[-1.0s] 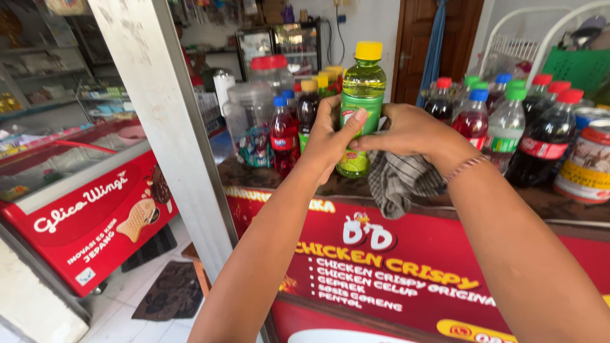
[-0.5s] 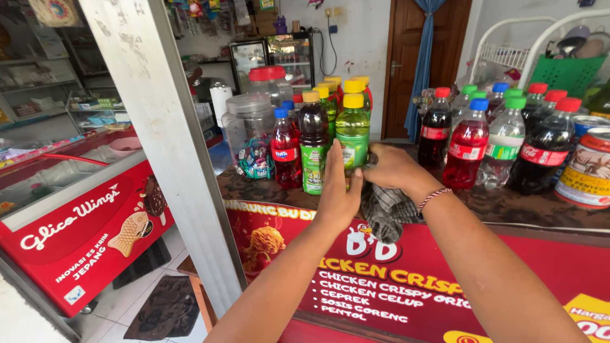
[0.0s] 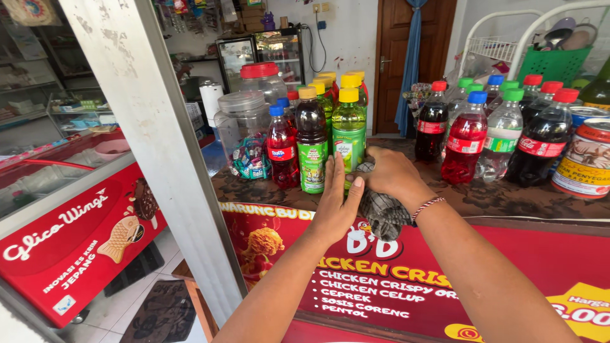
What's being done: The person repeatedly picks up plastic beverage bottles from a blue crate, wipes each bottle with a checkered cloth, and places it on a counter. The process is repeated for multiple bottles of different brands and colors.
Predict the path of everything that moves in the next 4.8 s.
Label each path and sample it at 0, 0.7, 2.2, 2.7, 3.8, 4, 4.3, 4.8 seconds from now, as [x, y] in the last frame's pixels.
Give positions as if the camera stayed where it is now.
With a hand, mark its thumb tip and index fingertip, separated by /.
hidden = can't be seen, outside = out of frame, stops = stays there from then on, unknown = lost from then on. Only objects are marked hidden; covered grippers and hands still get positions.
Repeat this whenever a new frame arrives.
yellow-capped green tea bottle: [349, 135] [344, 134] hidden hidden hidden hidden [337, 150] [337, 150]
checkered cloth: [383, 210] [377, 209] outside outside outside outside outside outside
left hand: [359, 180]/[335, 153] [365, 194]/[340, 162] outside outside outside outside outside outside
right hand: [348, 181]/[365, 156] [353, 175]/[364, 156] outside outside outside outside outside outside

